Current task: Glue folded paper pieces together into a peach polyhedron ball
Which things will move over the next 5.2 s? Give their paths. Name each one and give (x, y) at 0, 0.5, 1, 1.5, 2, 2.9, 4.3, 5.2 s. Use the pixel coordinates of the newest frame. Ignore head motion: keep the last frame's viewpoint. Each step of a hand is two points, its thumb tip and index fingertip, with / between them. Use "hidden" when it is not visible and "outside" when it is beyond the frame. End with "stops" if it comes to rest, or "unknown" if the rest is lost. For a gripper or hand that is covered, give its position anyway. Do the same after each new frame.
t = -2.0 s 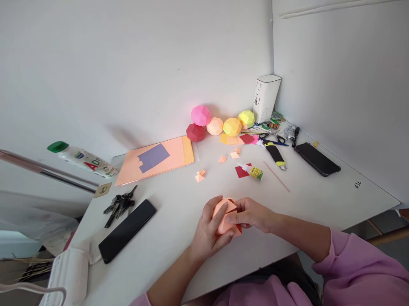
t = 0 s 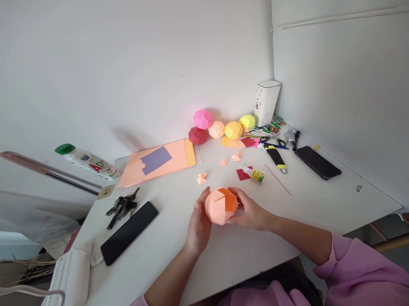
unfinished peach paper polyhedron ball: (221, 206) (221, 204) (223, 207) (223, 208) (223, 207) (223, 208) (228, 211) (231, 223)
left hand: (197, 200)/(211, 191) (208, 203)/(208, 190) (215, 207)/(212, 193) (219, 210)/(212, 195) (221, 213)/(213, 195) (230, 223)/(213, 195) (236, 227)/(218, 197) (221, 227)/(224, 201)
right hand: (226, 222)/(226, 190) (232, 219)/(225, 194) (227, 221)/(237, 221) (226, 219)/(239, 221) (224, 218)/(238, 221) (227, 212)/(232, 222) (227, 216)/(223, 211) (230, 221)/(227, 220)

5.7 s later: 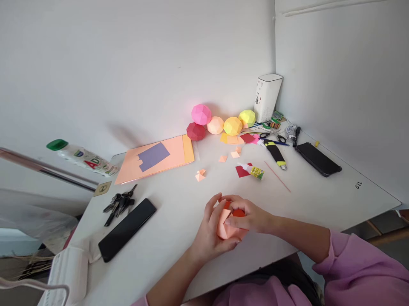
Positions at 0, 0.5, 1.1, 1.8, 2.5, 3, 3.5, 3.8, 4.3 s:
unfinished peach paper polyhedron ball: (231, 221) (232, 222) (232, 222) (233, 213) stops
left hand: (239, 240)/(227, 201) (239, 236)/(228, 202) (241, 243)/(224, 200) (214, 208)/(218, 196) (215, 200)/(223, 199) (218, 198)/(224, 204) (216, 196)/(222, 203) (212, 194)/(218, 200) (214, 195)/(219, 200)
right hand: (227, 221)/(226, 223) (227, 229)/(219, 226) (228, 228)/(226, 227) (230, 206)/(227, 209) (232, 200)/(229, 203) stops

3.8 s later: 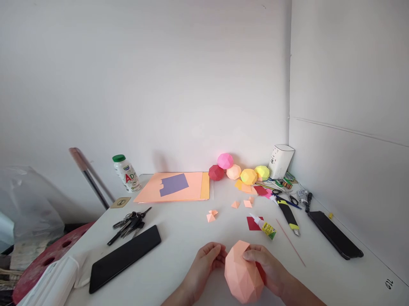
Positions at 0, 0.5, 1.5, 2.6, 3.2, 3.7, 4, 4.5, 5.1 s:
left hand: (223, 242)/(226, 251) (223, 244)/(226, 252) (224, 244)/(226, 253) (224, 244)/(226, 254) (225, 245)/(227, 254) (237, 291)/(230, 239) outside/(236, 244) stops

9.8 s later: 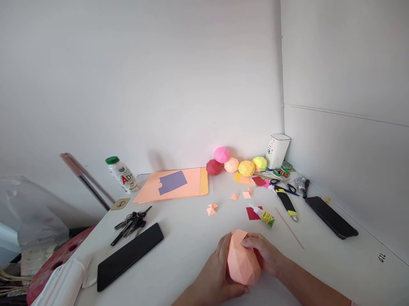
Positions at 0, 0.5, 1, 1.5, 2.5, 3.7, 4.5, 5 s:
unfinished peach paper polyhedron ball: (244, 258) (244, 257) (244, 258) (245, 257) (244, 258) (240, 252) (243, 264) (239, 270)
left hand: (246, 296)/(235, 232) (246, 295)/(234, 232) (246, 294)/(233, 232) (245, 294)/(232, 232) (246, 294)/(231, 232) (239, 269)/(232, 233) (233, 263)/(236, 237) (234, 261)/(234, 266)
right hand: (242, 242)/(242, 247) (242, 242)/(242, 247) (242, 242)/(241, 247) (242, 242)/(241, 247) (241, 242)/(242, 247) (235, 259)/(231, 249) (240, 263)/(238, 261) (239, 267)/(234, 257)

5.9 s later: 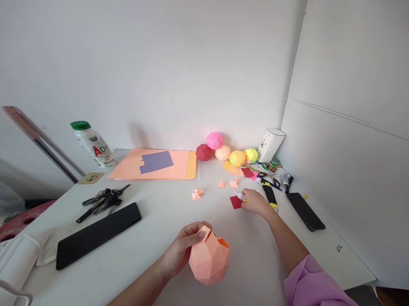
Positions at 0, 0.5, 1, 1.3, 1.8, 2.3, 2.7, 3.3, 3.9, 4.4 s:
small glue bottle with yellow-green label: (245, 199) (240, 182) (221, 199) (219, 203) (219, 204) (219, 203) (218, 204) (218, 210) (218, 208) (222, 204)
left hand: (207, 231)/(206, 240) (205, 227)/(200, 238) (204, 223)/(201, 234) (206, 225)/(203, 235) stops
right hand: (245, 205)/(241, 198) (240, 199)/(233, 174) (218, 206)/(217, 200) (214, 208)/(219, 205) (213, 208)/(221, 206) (214, 206)/(223, 205) (213, 209)/(223, 207) (210, 221)/(222, 212) (210, 218)/(222, 211) (217, 211)/(225, 204)

